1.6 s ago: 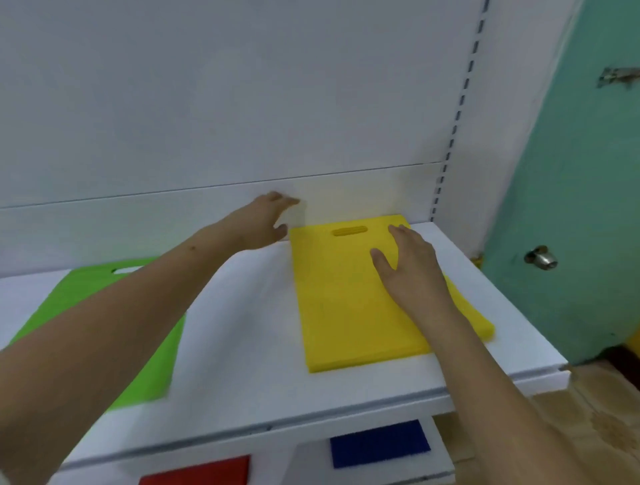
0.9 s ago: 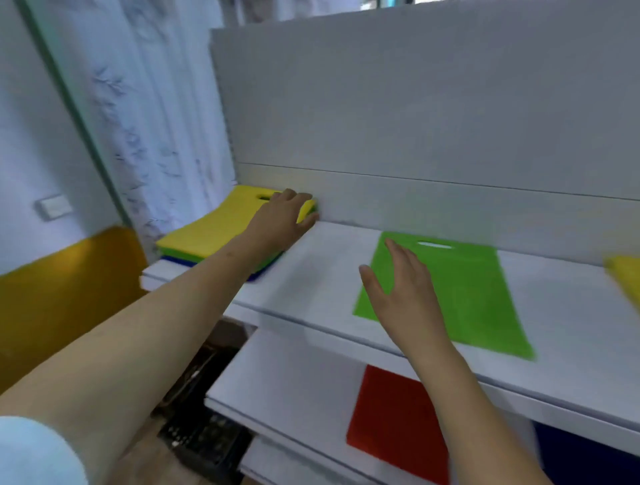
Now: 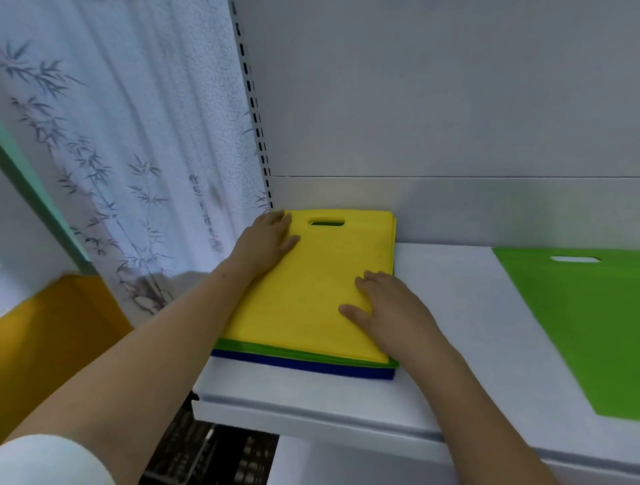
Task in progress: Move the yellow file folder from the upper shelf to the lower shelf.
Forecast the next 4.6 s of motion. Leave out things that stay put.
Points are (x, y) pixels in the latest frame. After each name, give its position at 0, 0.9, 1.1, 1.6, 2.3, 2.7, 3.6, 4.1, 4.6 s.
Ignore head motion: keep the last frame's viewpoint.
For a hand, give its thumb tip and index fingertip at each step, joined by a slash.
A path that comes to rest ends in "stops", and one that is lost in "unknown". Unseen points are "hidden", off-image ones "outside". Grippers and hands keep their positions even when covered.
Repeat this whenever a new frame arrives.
yellow file folder with handle slot: (315, 285) (569, 301) outside outside outside outside hidden hidden hidden
yellow file folder with handle slot: hidden (313, 257) (313, 257) (313, 257) (313, 257) (313, 257) (313, 257) (313, 257) (317, 289)
left hand: (296, 237)/(287, 216) (526, 195)/(513, 187) outside outside outside outside (382, 284)/(352, 255) (303, 232)/(289, 205) (283, 237)/(284, 233)
right hand: (340, 300)/(354, 269) outside outside outside outside outside (516, 364)/(516, 304) (342, 303)/(362, 258) (352, 300)/(348, 285)

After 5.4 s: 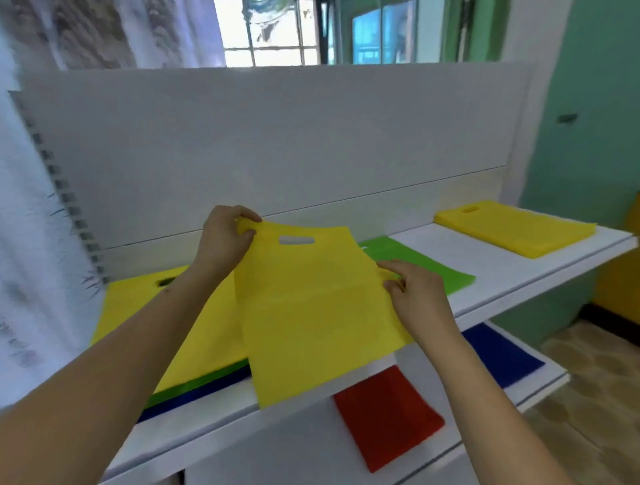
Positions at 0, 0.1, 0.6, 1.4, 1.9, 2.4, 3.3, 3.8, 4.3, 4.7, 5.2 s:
yellow file folder with handle slot: (315, 308) (356, 295) (502, 249) (505, 238) (510, 235) (516, 226) stops
yellow file folder with handle slot: (200, 335) (200, 335) (200, 335) (200, 335) (200, 335) (200, 335) (200, 335) (173, 336) (238, 299) (397, 270) (516, 236)
left hand: (250, 231)/(258, 221) (295, 221)/(304, 212) (439, 201)/(444, 196) (442, 222)/(448, 211) (447, 219)/(446, 201) (412, 222)/(396, 210) (145, 290)/(133, 269) (136, 303)/(132, 305) (217, 237)/(220, 233) (372, 202)/(369, 195) (460, 192)/(462, 182)
right hand: (387, 281)/(376, 262) (436, 274)/(426, 256) (569, 239)/(557, 230) (540, 216)/(534, 213) (532, 211)/(534, 210) (485, 232)/(474, 218) (210, 332)/(219, 293) (207, 330)/(206, 318) (297, 310)/(292, 294) (461, 283)/(456, 268) (566, 230)/(557, 227)

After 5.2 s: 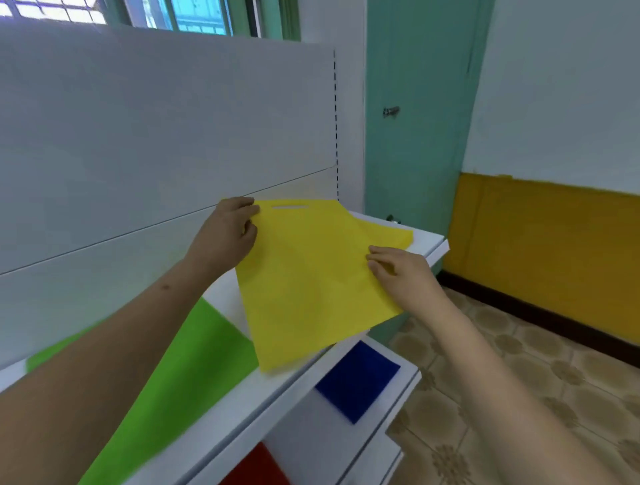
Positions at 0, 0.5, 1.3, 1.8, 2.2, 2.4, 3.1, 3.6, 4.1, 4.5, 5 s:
yellow file folder with handle slot: (315, 280) (336, 234) (353, 229) (258, 279) (258, 279) (258, 279) (258, 279) (258, 279) (258, 279) (258, 279) hidden
yellow file folder with handle slot: outside outside outside outside outside outside outside outside outside (262, 316) (337, 248)
left hand: (247, 222)/(253, 206) (263, 240)/(284, 225) (272, 249)/(283, 226) (230, 252)/(215, 228) outside outside outside outside outside (180, 246)/(186, 222) (275, 219)/(277, 206)
right hand: (369, 263)/(363, 256) (375, 223)/(379, 231) (371, 228)/(374, 228) (309, 236)/(309, 216) (14, 460)/(46, 384) outside outside outside outside/(4, 435) (334, 301)/(333, 272) (374, 231)/(367, 216)

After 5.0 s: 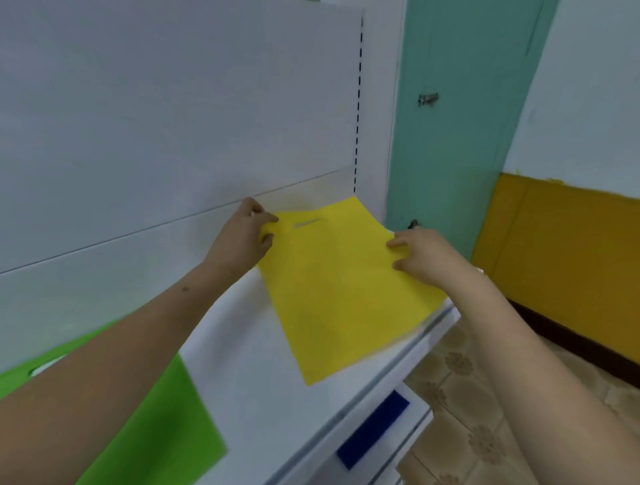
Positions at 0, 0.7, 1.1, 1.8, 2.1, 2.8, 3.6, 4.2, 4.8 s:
yellow file folder with handle slot: outside outside outside outside outside outside outside (316, 308) (341, 280)
left hand: (269, 235)/(273, 219) (259, 270)/(271, 245) (226, 278)/(233, 237) unknown
right hand: (393, 262)/(386, 240) (375, 249)/(375, 240) (325, 244)/(329, 222) unknown

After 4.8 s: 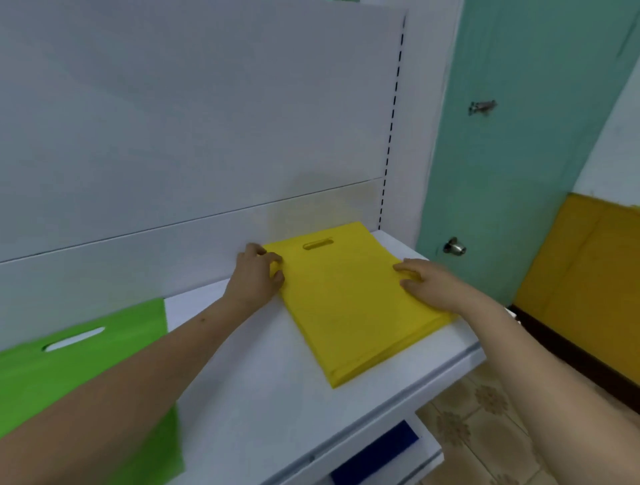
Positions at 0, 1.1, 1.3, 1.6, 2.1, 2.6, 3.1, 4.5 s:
yellow file folder with handle slot: (352, 298) (356, 276) (356, 276) (356, 276) (356, 276) (356, 276) (356, 276) hidden
yellow file folder with handle slot: outside outside outside outside outside outside outside (349, 298)
left hand: (279, 274)/(277, 260) (236, 298)/(206, 283) (66, 364)/(35, 338) outside outside outside outside (256, 255)/(278, 253)
right hand: (401, 281)/(394, 264) (313, 303)/(317, 272) (137, 432)/(165, 358) outside outside outside outside (406, 281)/(392, 269)

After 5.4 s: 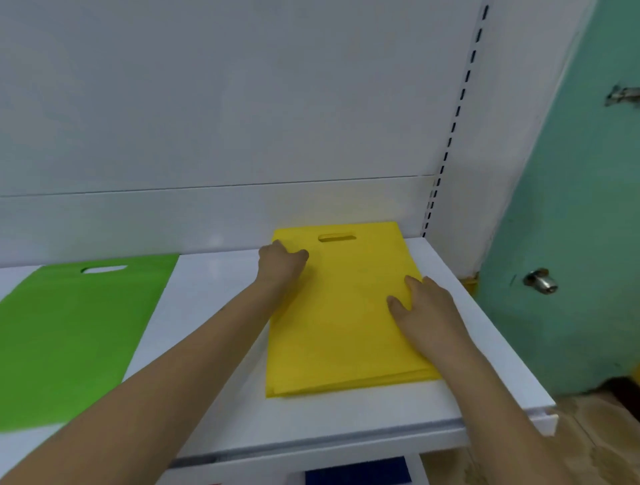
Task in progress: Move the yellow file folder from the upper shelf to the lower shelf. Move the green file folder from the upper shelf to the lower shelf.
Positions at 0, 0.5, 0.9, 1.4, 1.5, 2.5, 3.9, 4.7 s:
yellow file folder with handle slot: (348, 308) (352, 277) (352, 277) (352, 277) (352, 277) (352, 277) (352, 277) hidden
left hand: (302, 251)/(291, 251) (263, 252)/(249, 233) outside outside outside outside outside outside
right hand: (390, 296)/(406, 284) (339, 279)/(370, 257) (9, 318)/(75, 264) outside outside outside (27, 239)/(59, 224) outside

